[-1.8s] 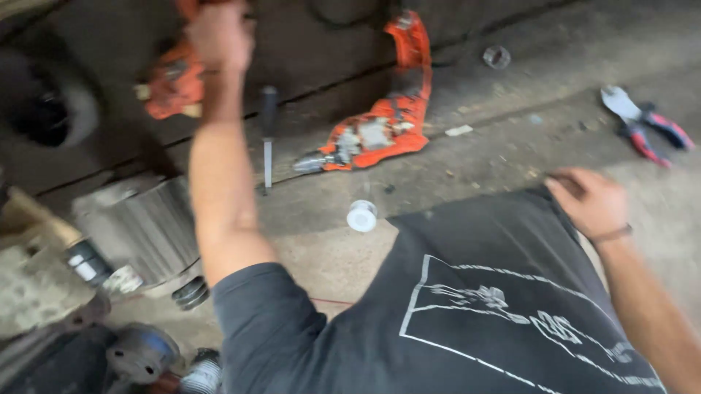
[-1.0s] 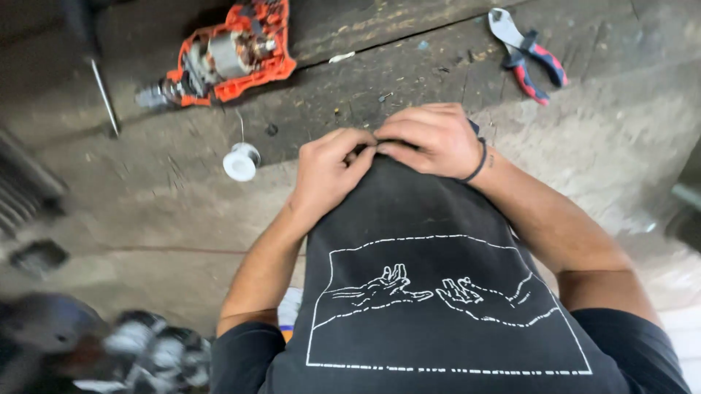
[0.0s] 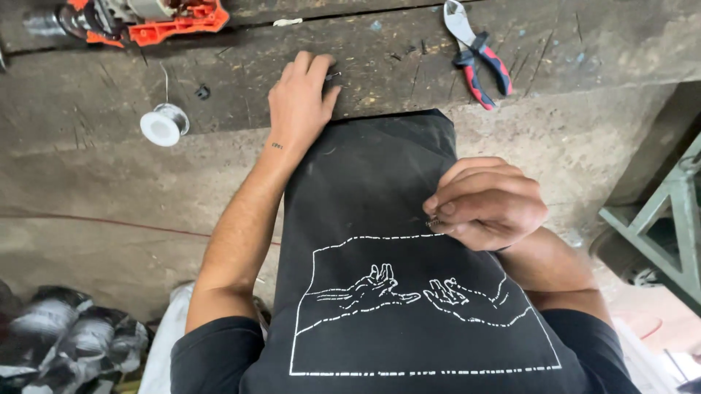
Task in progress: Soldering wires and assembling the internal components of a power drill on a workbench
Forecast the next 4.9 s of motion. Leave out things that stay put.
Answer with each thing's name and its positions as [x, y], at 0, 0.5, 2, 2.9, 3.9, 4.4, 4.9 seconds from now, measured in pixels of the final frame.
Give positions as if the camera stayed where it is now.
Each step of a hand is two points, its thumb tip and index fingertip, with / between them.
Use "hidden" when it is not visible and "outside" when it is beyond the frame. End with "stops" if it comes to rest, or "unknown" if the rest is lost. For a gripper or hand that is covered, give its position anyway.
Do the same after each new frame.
carbon brush with copper lead: [330, 77] [323, 76] [343, 181] [348, 181] [351, 203] [348, 199] [345, 200]
small coil spring: [432, 222] [410, 210] hidden hidden hidden hidden hidden
left hand: [335, 91]/[328, 66] [323, 89]/[313, 80] [343, 189]/[337, 180] [343, 189]/[340, 173] [343, 210]/[336, 217] [336, 206]/[332, 216] [333, 204]/[328, 212]
right hand: [439, 223]/[444, 214] [415, 213]/[424, 203] [362, 180]/[369, 171] [367, 180]/[372, 166] [379, 197]/[379, 177] [379, 194]/[378, 177] [375, 196]/[372, 181]

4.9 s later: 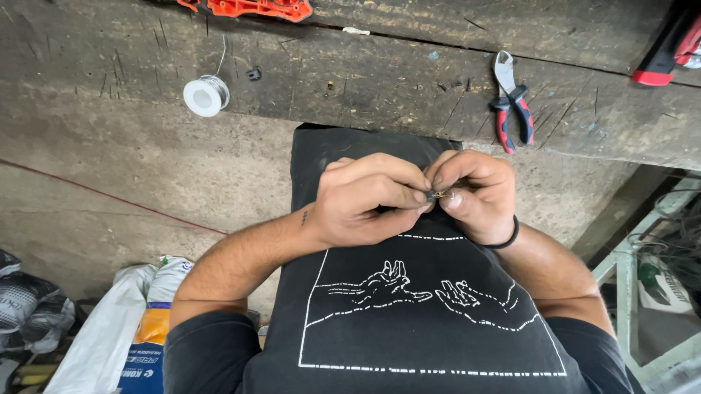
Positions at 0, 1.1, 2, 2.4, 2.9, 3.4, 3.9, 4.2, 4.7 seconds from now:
carbon brush with copper lead: [432, 196] [423, 201] [428, 208] [427, 204] [427, 206] [429, 211] stops
left hand: [426, 196]/[424, 202] [419, 189]/[424, 192] [427, 203]/[425, 198] [426, 203]/[425, 197] [425, 206]/[423, 199] [427, 215]/[423, 207] stops
right hand: [445, 200]/[437, 187] [423, 202]/[433, 190] [421, 199]/[431, 200] [420, 201]/[434, 202] [421, 208]/[434, 205] [417, 209]/[436, 212] [421, 207]/[433, 208] [418, 204]/[430, 205] [421, 211]/[432, 206]

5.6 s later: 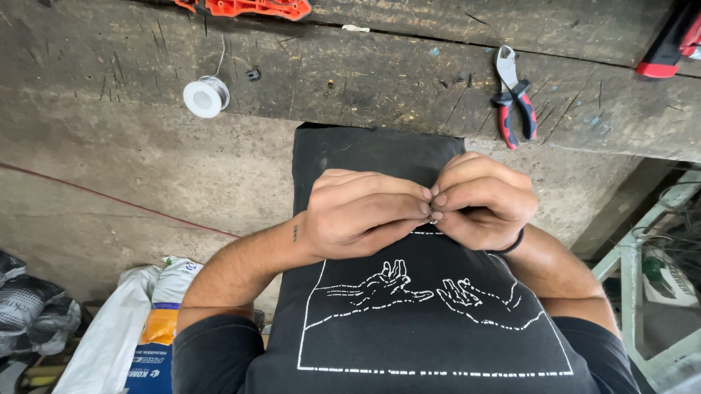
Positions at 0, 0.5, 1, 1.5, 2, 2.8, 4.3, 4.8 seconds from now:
carbon brush with copper lead: [432, 219] [431, 216] [429, 214] [426, 210] [429, 211] [427, 211] [421, 221] [407, 219]
left hand: [426, 217]/[428, 213] [425, 216]/[427, 211] [424, 212]/[423, 211] [418, 206]/[420, 204] [417, 208]/[422, 208] [414, 204]/[418, 205] [415, 213]/[419, 211] [411, 215]/[414, 211]
right hand: [426, 209]/[438, 205] [422, 209]/[437, 206] [418, 208]/[434, 206] [420, 205]/[433, 199] [422, 201]/[434, 196] [421, 209]/[439, 196] [421, 223]/[433, 213] [416, 222]/[428, 213]

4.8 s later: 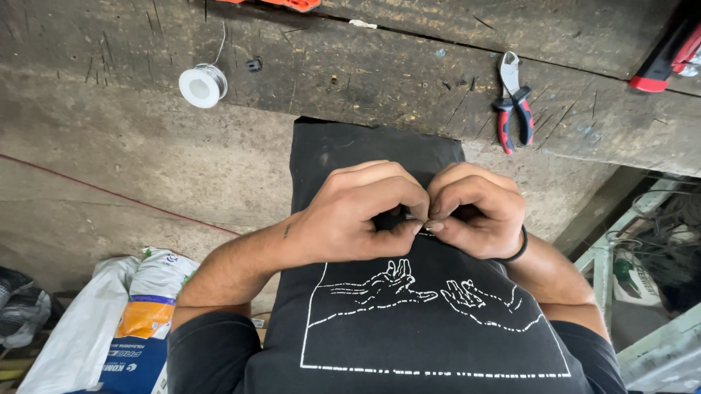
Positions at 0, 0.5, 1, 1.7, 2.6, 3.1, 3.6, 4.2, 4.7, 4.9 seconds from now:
carbon brush with copper lead: [417, 221] [417, 221] [420, 222] [419, 214] [418, 208] stops
left hand: [423, 218]/[428, 214] [418, 218]/[424, 216] [421, 217]/[417, 221] [420, 213]/[418, 214] [416, 206]/[419, 207] [418, 205]/[419, 206] [419, 208]/[418, 212] [422, 207]/[420, 209] [420, 203]/[420, 204] [417, 202]/[418, 204]
right hand: [425, 224]/[437, 216] [425, 224]/[434, 217] [427, 224]/[434, 216] [424, 218]/[433, 213] [428, 214]/[433, 207] [438, 210]/[426, 204] [436, 211]/[430, 211] [435, 208]/[426, 205] [427, 208]/[424, 201] [426, 207]/[427, 199]

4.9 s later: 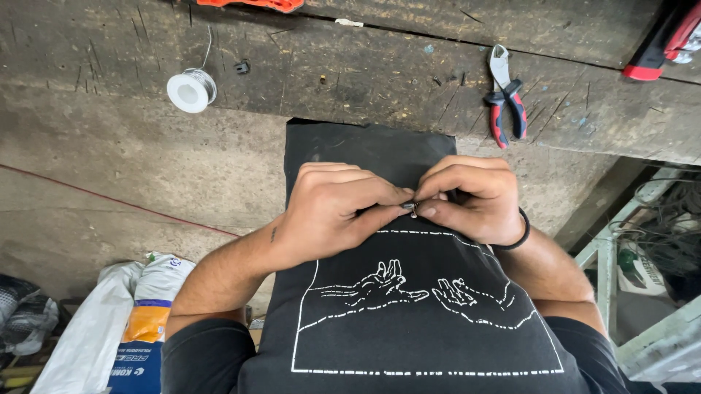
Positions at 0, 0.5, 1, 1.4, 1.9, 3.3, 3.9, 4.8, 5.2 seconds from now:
left hand: [404, 201]/[404, 204] [406, 207]/[406, 205] [408, 210]/[407, 206] [408, 206]/[406, 205] [410, 205]/[411, 200] [411, 206]/[413, 195] [409, 200]/[417, 190] stops
right hand: [415, 206]/[415, 198] [414, 209]/[419, 199] [414, 209]/[423, 200] [418, 209]/[420, 201] [422, 204]/[428, 197] [422, 200]/[422, 193] [420, 198]/[422, 196] [420, 192]/[420, 188] [421, 189]/[419, 186]

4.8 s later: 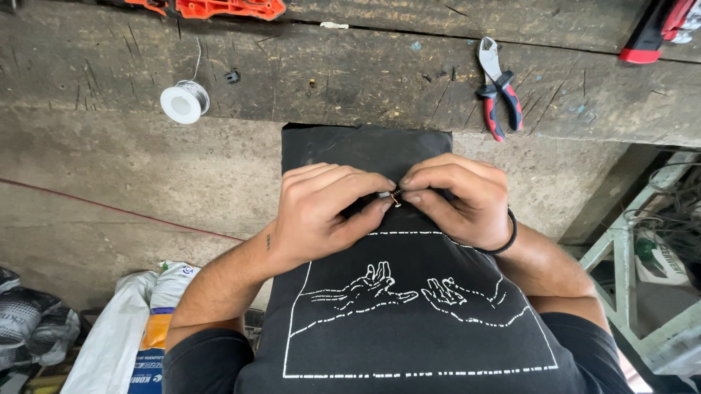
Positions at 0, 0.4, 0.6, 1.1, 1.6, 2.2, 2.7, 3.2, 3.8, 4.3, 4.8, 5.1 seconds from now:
carbon brush with copper lead: [387, 195] [387, 194] [387, 193] [385, 193] [381, 192] [388, 196] [387, 192] [385, 189] [384, 183] [388, 169] [398, 174] [400, 179]
left hand: [390, 199]/[394, 187] [389, 196]/[395, 186] [388, 195]/[394, 185] [386, 197]/[393, 182] [384, 198]/[391, 183] [385, 197]/[393, 192] [385, 193]/[397, 181] [381, 197]/[397, 172] [382, 198]/[387, 171] [381, 186]/[386, 176] [382, 185]/[390, 183] [381, 185]/[392, 181]
right hand: [404, 191]/[403, 187] [405, 188]/[403, 186] [407, 186]/[403, 187] [410, 188]/[407, 195] [405, 192]/[404, 198] [400, 200]/[402, 191] [406, 188]/[401, 186] [403, 185]/[399, 184] [398, 185]/[399, 179] [398, 178]/[398, 174] [405, 187]/[405, 176] [395, 190]/[404, 179]

